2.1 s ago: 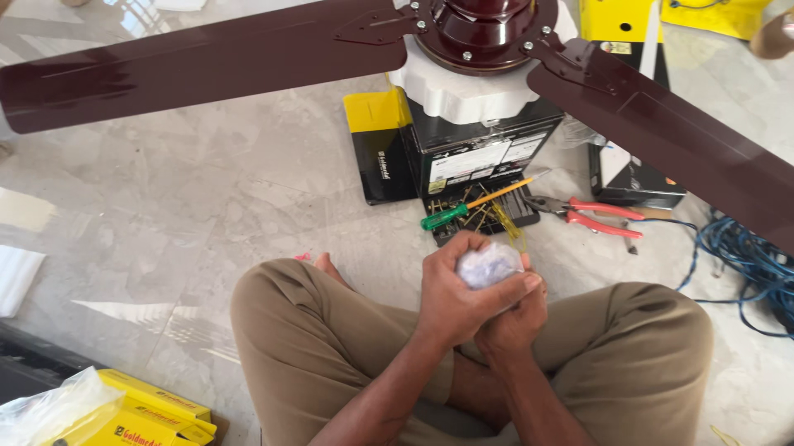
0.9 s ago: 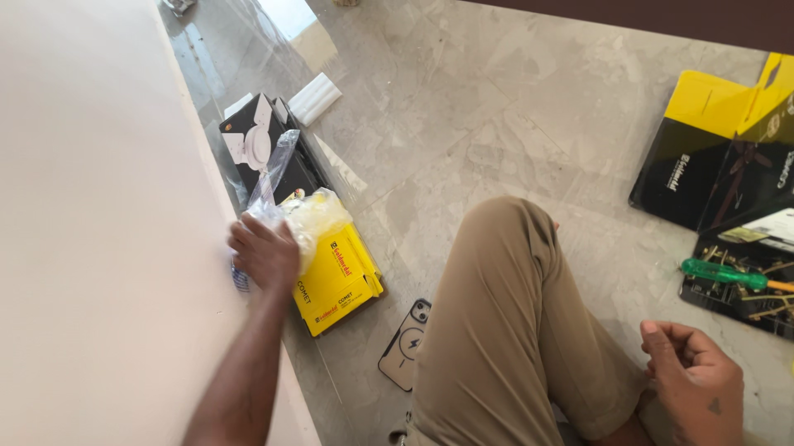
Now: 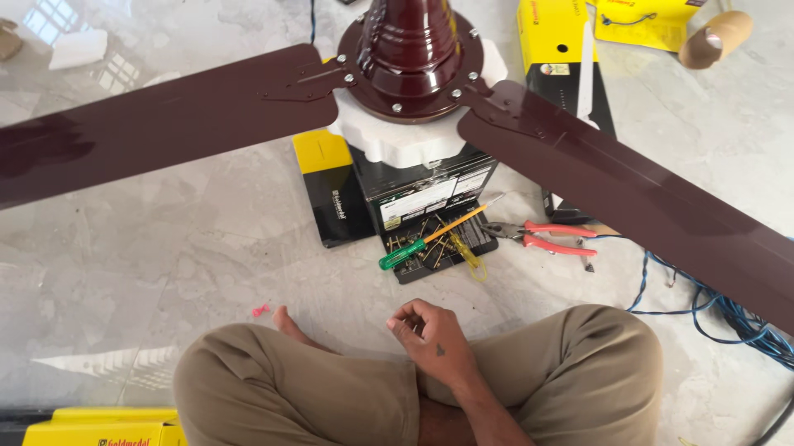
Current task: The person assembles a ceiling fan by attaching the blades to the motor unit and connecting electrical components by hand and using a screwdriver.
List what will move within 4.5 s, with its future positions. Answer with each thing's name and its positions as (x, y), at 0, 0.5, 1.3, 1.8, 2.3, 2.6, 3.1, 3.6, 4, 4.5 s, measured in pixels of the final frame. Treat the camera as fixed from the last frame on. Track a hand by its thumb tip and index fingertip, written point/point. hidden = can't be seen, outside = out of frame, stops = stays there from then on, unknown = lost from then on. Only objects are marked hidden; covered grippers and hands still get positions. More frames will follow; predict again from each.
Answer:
maroon ceiling fan: (409, 72) (409, 72) (409, 72) (409, 72) (409, 72) (409, 72) (409, 72) (434, 100) (434, 104) (460, 86)
left hand: (293, 294)/(271, 283) (385, 244)/(383, 218) (427, 245)/(424, 220) (422, 262)/(411, 238) (424, 274)/(418, 251) (439, 267)/(432, 240) (379, 137)/(372, 38) (374, 159)/(366, 75) (407, 151)/(366, 94) (491, 54)/(456, 6)
right hand: (390, 322)/(395, 322) (435, 267)/(438, 262) (437, 248)/(427, 227) (437, 267)/(438, 220) (450, 276)/(438, 232) (450, 278)/(438, 238) (439, 287)/(429, 239) (432, 287)/(430, 244) (436, 284)/(435, 246) (436, 274)/(438, 242)

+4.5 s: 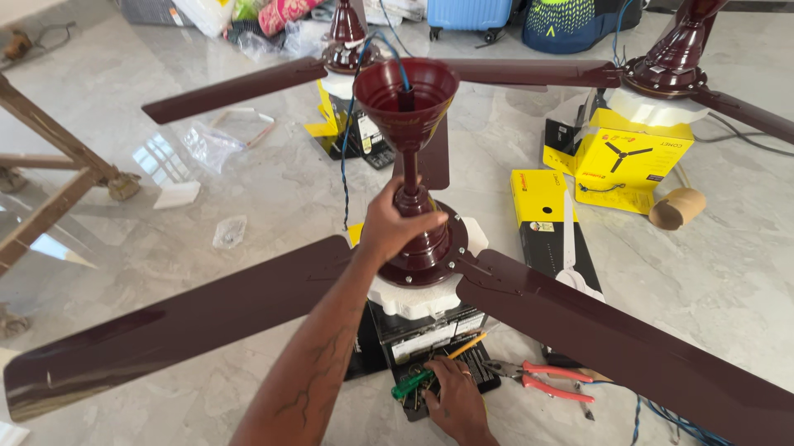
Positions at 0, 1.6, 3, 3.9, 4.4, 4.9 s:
maroon ceiling fan: (419, 245) (385, 249) (408, 248) (404, 239) stops
left hand: (441, 223)/(419, 189) (422, 108)/(404, 55) (384, 203)/(392, 206) (423, 266)/(397, 181) (421, 265)/(399, 183) (417, 263)/(396, 183)
right hand: (426, 395)/(427, 362) (477, 146)/(473, 129) (449, 200)/(447, 207) (454, 196)/(439, 204) (452, 245)/(438, 205) (436, 244)/(433, 206)

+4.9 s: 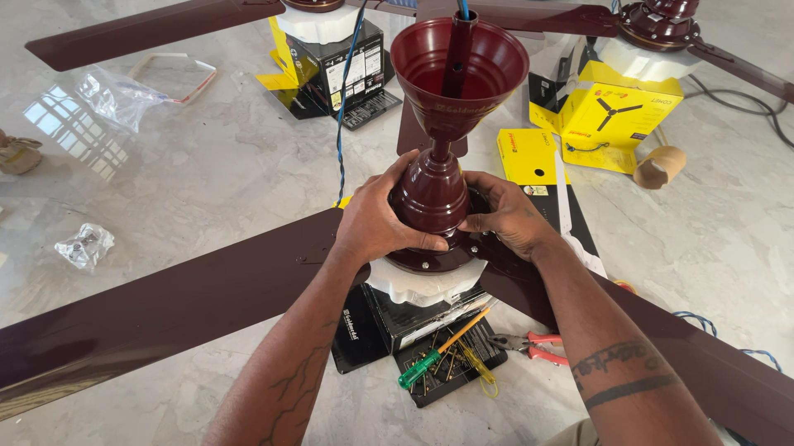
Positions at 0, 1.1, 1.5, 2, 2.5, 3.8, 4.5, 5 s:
left hand: (446, 254)/(413, 152) (455, 251)/(416, 171) (453, 253)/(416, 173) (452, 249)/(414, 175) (444, 250)/(415, 168) (437, 249)/(397, 175) stops
right hand: (461, 228)/(453, 180) (464, 225)/(456, 182) (464, 226)/(456, 182) (455, 227)/(451, 177) (454, 228)/(447, 183) (443, 210)/(439, 181) stops

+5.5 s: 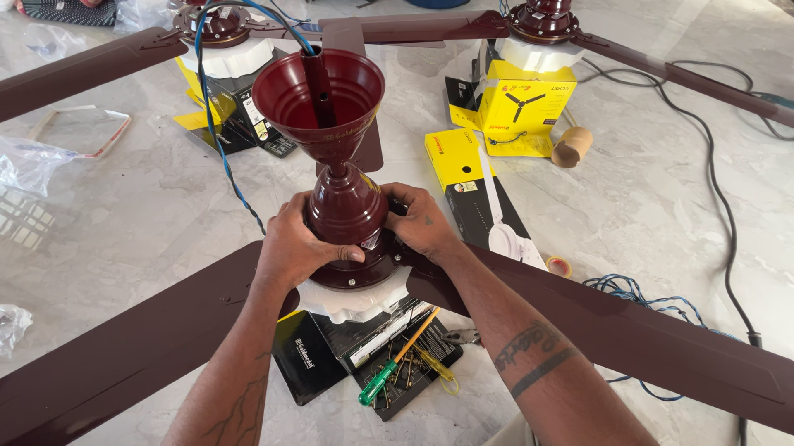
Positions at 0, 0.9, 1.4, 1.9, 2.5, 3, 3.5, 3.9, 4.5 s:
maroon ceiling fan: (350, 245) (354, 244) (361, 240) (361, 240) (359, 236) (360, 224) (355, 224) (343, 221) (343, 221)
small yellow tester screwdriver: (434, 364) (434, 364) (434, 364) (434, 364) (434, 364) (434, 364) (434, 364) (434, 364) (441, 348)
left hand: (367, 260)/(322, 197) (358, 262)/(334, 196) (341, 233)/(334, 195) (341, 240)/(303, 165) (321, 225)/(324, 184) (319, 210)/(320, 186) (374, 378)/(344, 328) (372, 368)/(332, 354) (390, 394)/(368, 370)
right hand: (372, 219)/(368, 197) (363, 254)/(364, 181) (381, 217)/(369, 197) (383, 217)/(376, 200) (383, 211)/(377, 198) (384, 191)/(376, 186) (407, 233)/(401, 194) (450, 368)/(445, 354) (415, 373)/(423, 340)

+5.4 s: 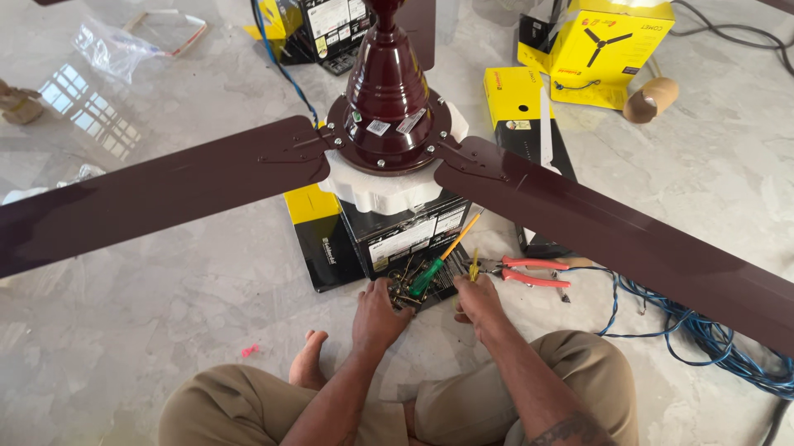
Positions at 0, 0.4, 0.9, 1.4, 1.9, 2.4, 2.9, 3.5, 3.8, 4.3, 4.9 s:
maroon ceiling fan: (388, 129) (388, 129) (388, 129) (388, 129) (388, 129) (388, 129) (389, 137) (368, 130) (334, 127) (314, 111) (293, 82)
white foam packing block: (385, 193) (385, 193) (385, 193) (385, 193) (385, 193) (385, 193) (388, 196) (370, 188) (343, 187) (331, 164) (311, 140)
black carton with open flaps: (409, 235) (409, 235) (409, 235) (409, 235) (409, 235) (409, 235) (396, 243) (382, 237) (360, 235) (350, 213) (346, 185)
small yellow tester screwdriver: (474, 268) (447, 275) (441, 282) (446, 270) stops
bunch of brass bolts and clamps: (407, 287) (417, 295) (415, 300) (422, 296) (412, 296) stops
left hand: (410, 310)/(389, 283) (417, 317)/(398, 287) (415, 308)/(400, 281) (413, 298)/(400, 274) (418, 196)/(392, 163) (420, 215)/(381, 174) (401, 253)/(327, 210) (392, 253)/(312, 223) (375, 243)/(296, 226) (353, 218)/(283, 206) (335, 212)/(265, 187)
right hand: (455, 280)/(458, 284) (441, 286)/(452, 275) (429, 300)/(450, 262) (429, 299)/(444, 271) (428, 304)/(444, 278) (436, 276)/(472, 245) (442, 226)/(447, 214) (428, 218)/(434, 209) (403, 213)/(407, 212) (386, 190)/(390, 169) (387, 209)/(402, 181)

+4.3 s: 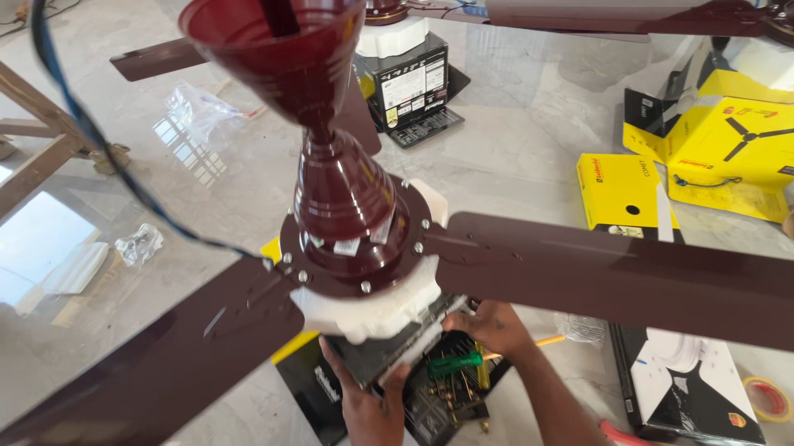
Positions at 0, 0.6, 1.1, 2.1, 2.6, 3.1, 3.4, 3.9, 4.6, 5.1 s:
maroon ceiling fan: (355, 239) (326, 220) (323, 227) stops
white foam packing block: (370, 315) (344, 297) (337, 309) stops
black carton with open flaps: (397, 349) (393, 320) stops
green-handled screwdriver: (486, 356) (486, 356) (505, 347) (537, 331) stops
bunch of brass bolts and clamps: (459, 396) (459, 396) (459, 396) (455, 365) (469, 378) (467, 372) (475, 381) (476, 411) outside outside
long flat black and yellow box: (651, 297) (651, 297) (651, 297) (651, 297) (651, 297) (647, 295) (706, 302) outside outside outside
left hand: (400, 363)/(318, 340) (378, 355)/(297, 325) (425, 380)/(375, 365) (448, 389)/(445, 370) (471, 410)/(465, 362) (497, 406)/(472, 351) (501, 392)/(486, 353) (527, 418)/(517, 380) outside outside
right hand: (443, 322)/(449, 281) (444, 337)/(463, 296) (518, 361)/(519, 360) (499, 374)/(508, 347) (492, 402)/(496, 361) (612, 384)/(696, 328) (766, 360)/(738, 348) outside outside outside

